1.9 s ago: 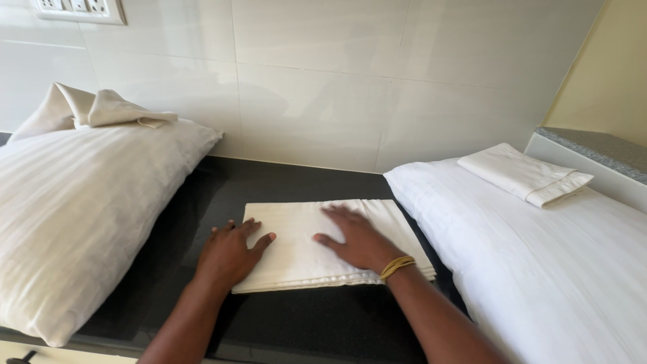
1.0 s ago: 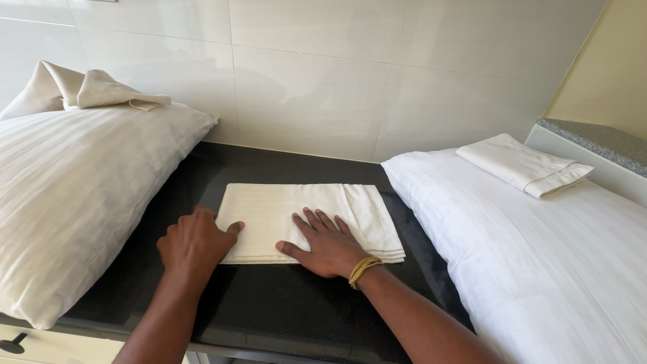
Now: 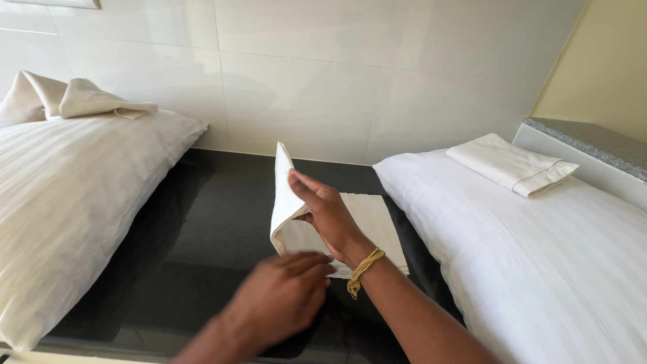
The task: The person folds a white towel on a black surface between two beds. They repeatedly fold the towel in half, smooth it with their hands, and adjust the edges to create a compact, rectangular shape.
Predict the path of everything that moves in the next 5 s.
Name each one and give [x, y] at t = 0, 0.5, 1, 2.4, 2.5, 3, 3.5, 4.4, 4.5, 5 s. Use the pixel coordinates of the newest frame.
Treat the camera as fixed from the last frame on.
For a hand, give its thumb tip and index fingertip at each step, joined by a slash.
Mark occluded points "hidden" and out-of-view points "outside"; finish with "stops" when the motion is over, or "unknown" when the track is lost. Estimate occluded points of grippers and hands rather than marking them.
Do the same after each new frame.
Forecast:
folded white towel: [321, 222] [307, 194] [276, 179] [282, 223] [282, 223] [282, 223] [282, 223] [311, 240] stops
left hand: [324, 290]/[332, 275] [352, 234]/[313, 198] [282, 206]/[275, 191] [281, 221]/[271, 202] [271, 221]/[256, 200] [258, 214]/[235, 197] [264, 226]/[251, 209] [271, 229]/[246, 203] [271, 222]/[245, 194] [289, 257]/[260, 211]
right hand: [295, 175]/[288, 173] [304, 176]/[308, 141] [340, 161]/[344, 129] [300, 229]/[310, 204] [302, 226]/[316, 202] [326, 213]/[344, 196] [311, 222]/[316, 203] [327, 216]/[354, 225] [324, 216]/[343, 217] [323, 226]/[326, 207]

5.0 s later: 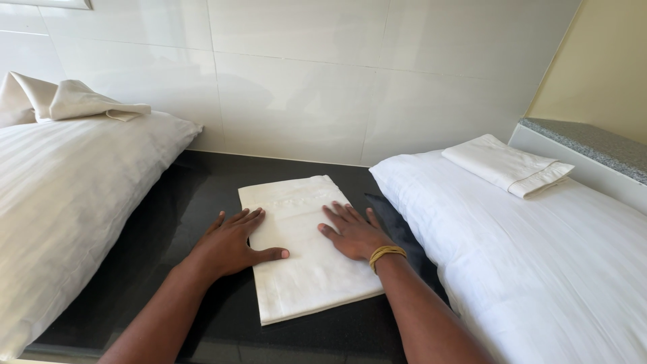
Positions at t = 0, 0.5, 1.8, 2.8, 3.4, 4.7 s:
folded white towel: [305, 243] [298, 235] [298, 236] [298, 236] [296, 233] [288, 231]
left hand: [287, 258]/[257, 212] [273, 241]/[266, 215] [262, 230]/[252, 230] [265, 232]/[258, 223] [276, 237]/[254, 239] [278, 235]/[262, 210]
right hand: [321, 227]/[324, 207] [298, 239]/[296, 217] [320, 228]/[331, 207] [291, 246]/[293, 220] [305, 239]/[323, 207] [302, 233]/[305, 206]

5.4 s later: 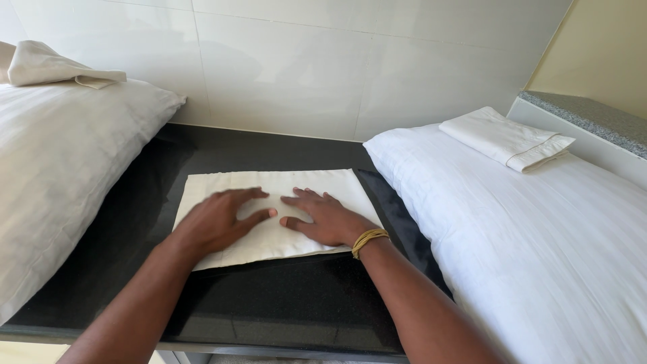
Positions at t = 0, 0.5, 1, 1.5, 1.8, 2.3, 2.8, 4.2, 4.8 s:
folded white towel: [275, 214] [275, 214] [275, 214] [275, 214] [275, 214] [275, 214] [275, 214] [282, 211] [283, 191]
left hand: [270, 213]/[261, 197] [265, 216]/[250, 191] [275, 225]/[266, 208] [278, 217]/[270, 195] [278, 221]/[268, 194] [264, 214]/[243, 186] [264, 211]/[250, 190] [256, 213]/[235, 192] [269, 234]/[262, 226]
right hand: [283, 222]/[286, 197] [315, 202]/[322, 182] [291, 216]/[286, 198] [310, 202]/[318, 181] [287, 217]/[285, 195] [314, 199]/[323, 179] [291, 217]/[287, 197] [357, 223]/[374, 207] [365, 180]/[369, 180]

